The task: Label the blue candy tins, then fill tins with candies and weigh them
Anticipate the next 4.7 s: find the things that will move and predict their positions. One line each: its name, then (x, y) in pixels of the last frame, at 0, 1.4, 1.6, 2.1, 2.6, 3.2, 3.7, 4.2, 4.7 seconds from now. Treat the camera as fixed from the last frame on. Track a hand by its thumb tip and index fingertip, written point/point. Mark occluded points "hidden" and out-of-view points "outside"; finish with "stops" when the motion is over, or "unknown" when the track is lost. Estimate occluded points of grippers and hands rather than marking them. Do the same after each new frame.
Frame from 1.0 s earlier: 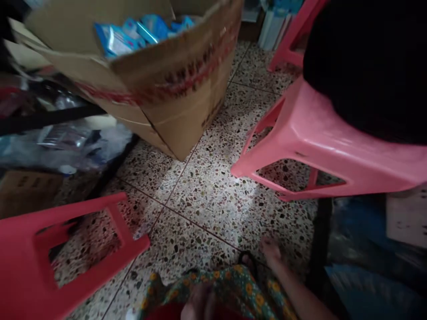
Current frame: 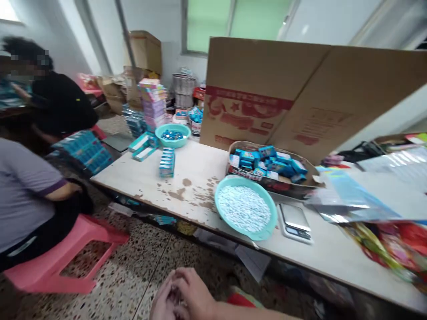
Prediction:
blue candy tin: (298, 168) (298, 168) (298, 168) (293, 164) (296, 171) (308, 201) (289, 210) (259, 199) (253, 202)
handful of pale blue candies: hidden hidden hidden hidden hidden (251, 194) (253, 194) (266, 181) (270, 180)
right hand: (176, 312)/(171, 286) (320, 221)/(322, 219) (343, 218)/(345, 214) (303, 161)/(309, 156) (308, 166)/(306, 165) (333, 177)/(313, 176) (308, 180)/(292, 187) (281, 190)/(276, 185) (274, 195)/(271, 187)

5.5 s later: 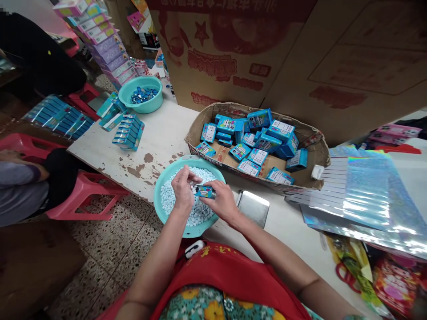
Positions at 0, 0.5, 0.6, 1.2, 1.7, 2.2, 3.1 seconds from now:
blue candy tin: (204, 191) (220, 190) (225, 187) (215, 190) (202, 191) (203, 189) (204, 193)
left hand: (187, 167)/(193, 176) (194, 168)/(195, 171) (203, 173)/(202, 172) (192, 175)/(191, 179) (184, 168)/(185, 172) (183, 166)/(185, 171) (188, 168)/(190, 174)
right hand: (201, 198)/(203, 188) (217, 195)/(221, 184) (220, 194)/(225, 183) (214, 194)/(216, 185) (201, 197)/(202, 188) stops

